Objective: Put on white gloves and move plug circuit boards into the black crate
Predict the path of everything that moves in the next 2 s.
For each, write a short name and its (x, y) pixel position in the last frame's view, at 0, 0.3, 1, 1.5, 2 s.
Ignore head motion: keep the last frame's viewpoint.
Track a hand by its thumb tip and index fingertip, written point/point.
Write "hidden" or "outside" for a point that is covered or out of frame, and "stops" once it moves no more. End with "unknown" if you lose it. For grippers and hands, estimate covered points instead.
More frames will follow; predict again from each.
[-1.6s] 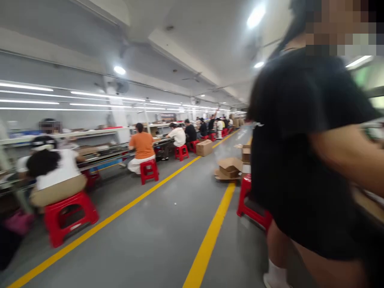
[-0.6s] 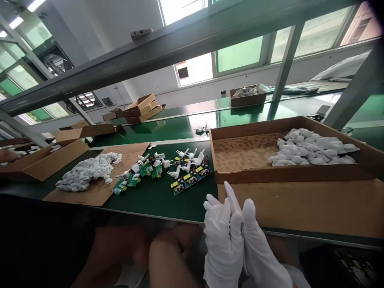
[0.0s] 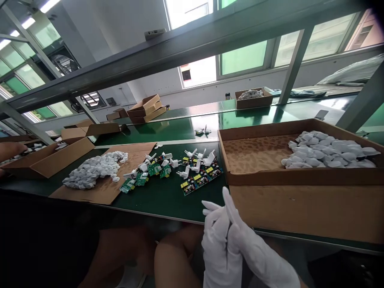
left hand: (233, 230)/(231, 210) (229, 228)/(233, 220) (234, 240)/(241, 250) (228, 222)/(230, 231) (230, 227)/(231, 240)
right hand: (220, 237)/(213, 201) (222, 241)/(210, 201) (236, 225)/(215, 197) (228, 230)/(209, 200) (226, 224)/(210, 204)

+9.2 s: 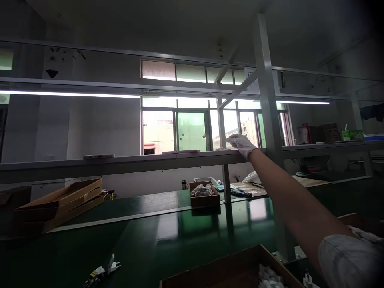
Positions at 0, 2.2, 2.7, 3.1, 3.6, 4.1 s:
bunch of white finger cots: hidden (237, 166) outside hidden hidden hidden
right hand: (228, 139)/(228, 139) (236, 158)/(240, 173) unknown

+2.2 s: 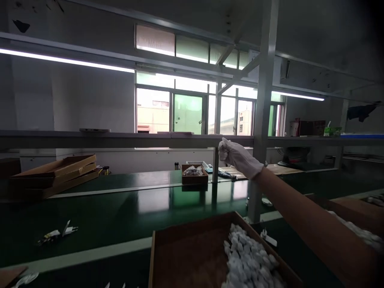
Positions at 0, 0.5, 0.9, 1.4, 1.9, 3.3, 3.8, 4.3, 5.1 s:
bunch of white finger cots: (223, 149) (215, 254) outside stops
right hand: (223, 141)/(224, 154) outside outside outside outside unknown

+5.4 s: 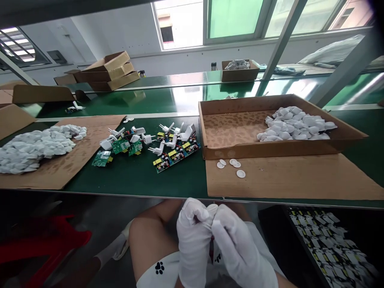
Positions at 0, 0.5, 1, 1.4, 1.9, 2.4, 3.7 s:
white finger cot: (211, 211) (200, 206) (204, 205) (213, 208) (191, 221) (199, 230) (202, 241)
white finger cot: (241, 174) (241, 174) (241, 172) (224, 202) (216, 196) (215, 205) (211, 215)
left hand: (216, 207)/(202, 223) (202, 202)/(189, 220) (207, 202)/(195, 214) (215, 204)/(202, 217) (187, 209)/(222, 206) (198, 217)/(228, 220) (210, 226)/(218, 215)

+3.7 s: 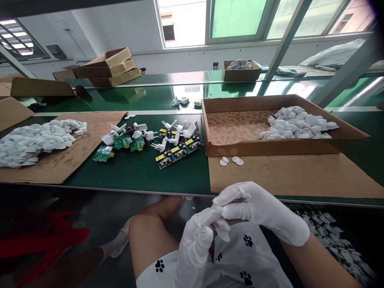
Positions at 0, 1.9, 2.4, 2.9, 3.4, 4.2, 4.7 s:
white finger cot: (206, 235) hidden hidden (188, 242) (184, 228) (201, 231) (209, 227)
white finger cot: (216, 210) (199, 195) (201, 205) (203, 216) (191, 209) (198, 209) (204, 208)
white finger cot: (240, 162) (240, 162) (240, 162) (240, 162) (240, 162) (240, 160) (232, 191)
right hand: (224, 215)/(212, 217) (194, 210)/(179, 220) unknown

